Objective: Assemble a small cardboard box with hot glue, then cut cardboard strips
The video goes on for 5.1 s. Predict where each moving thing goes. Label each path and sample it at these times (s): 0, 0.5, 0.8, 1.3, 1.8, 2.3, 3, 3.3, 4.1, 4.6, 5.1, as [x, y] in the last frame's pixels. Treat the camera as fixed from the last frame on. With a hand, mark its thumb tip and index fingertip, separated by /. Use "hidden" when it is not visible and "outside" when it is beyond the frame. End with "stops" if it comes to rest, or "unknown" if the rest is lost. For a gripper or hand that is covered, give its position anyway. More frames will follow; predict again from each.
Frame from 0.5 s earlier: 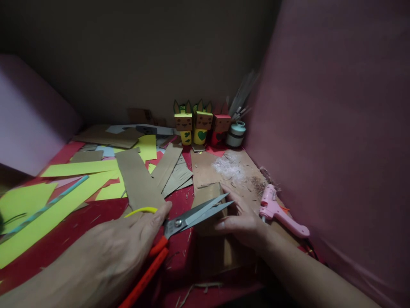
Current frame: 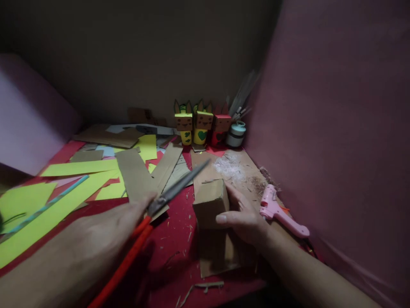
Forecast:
red and yellow handled scissors: hidden hidden [186, 188] [181, 184] [167, 180] [165, 178] [157, 181] [149, 178] [155, 181] [166, 194] [177, 208]
small cardboard box: [211, 204] [214, 198] [211, 202] [213, 201] [208, 207] [205, 220] [198, 226] [202, 214] [210, 197] [221, 188] [224, 186]
right hand: [216, 225]/[208, 189] [206, 223]/[217, 174] [204, 222]/[216, 176] [209, 219]/[215, 175] [211, 234]/[216, 190] [210, 228]/[208, 191] [201, 251]/[198, 200] [204, 235]/[200, 192] [204, 221]/[207, 181] [224, 204]/[223, 167] [224, 205]/[225, 163]

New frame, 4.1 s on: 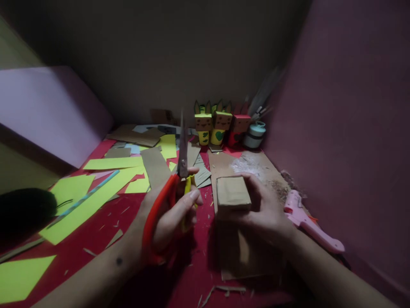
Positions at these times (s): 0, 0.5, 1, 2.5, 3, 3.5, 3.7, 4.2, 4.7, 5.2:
red and yellow handled scissors: [180, 178] [189, 192] [199, 206] hidden hidden [197, 209] [198, 210] [194, 203] [192, 184] [196, 184]
small cardboard box: [233, 198] [245, 190] [247, 188] [244, 190] [242, 190] [242, 191] [242, 191] [243, 190] [245, 192] [237, 195]
right hand: [227, 221]/[229, 182] [248, 206]/[245, 168] [248, 207]/[247, 164] [245, 203]/[242, 167] [243, 204]/[240, 168] [242, 207]/[241, 169] [243, 206]/[242, 169] [244, 204]/[242, 168] [248, 216]/[245, 167] [247, 180]/[226, 191]

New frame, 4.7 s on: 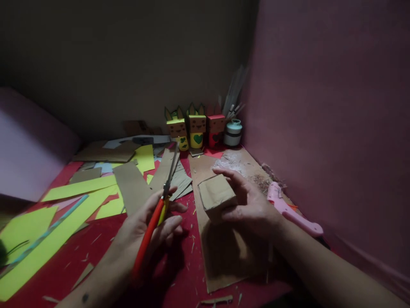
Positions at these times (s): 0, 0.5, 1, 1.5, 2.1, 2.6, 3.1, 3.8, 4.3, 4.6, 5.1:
red and yellow handled scissors: [164, 198] [169, 197] [187, 191] [184, 192] [165, 187] [175, 199] [185, 212] [185, 214] [183, 213] [185, 215] [186, 216]
small cardboard box: [217, 198] [212, 201] [214, 212] [208, 214] [213, 199] [226, 179] [223, 181] [222, 183] stops
left hand: [182, 212]/[178, 190] [196, 220]/[181, 191] [209, 220]/[191, 189] [192, 210]/[198, 210] [180, 200]/[180, 189] unknown
right hand: [221, 223]/[216, 171] [220, 185]/[203, 198] [216, 190]/[202, 216] [220, 190]/[199, 207] [227, 190]/[213, 183] [239, 183]/[235, 167] [234, 192]/[232, 167] [230, 195]/[231, 169] [231, 194]/[231, 169] [228, 198]/[231, 170] [228, 199]/[229, 171]

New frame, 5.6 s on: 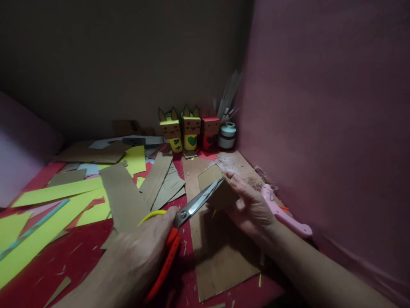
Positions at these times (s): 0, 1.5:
small cardboard box: [217, 188] [222, 181]
right hand: [229, 184]/[224, 173] [227, 188]/[227, 158]

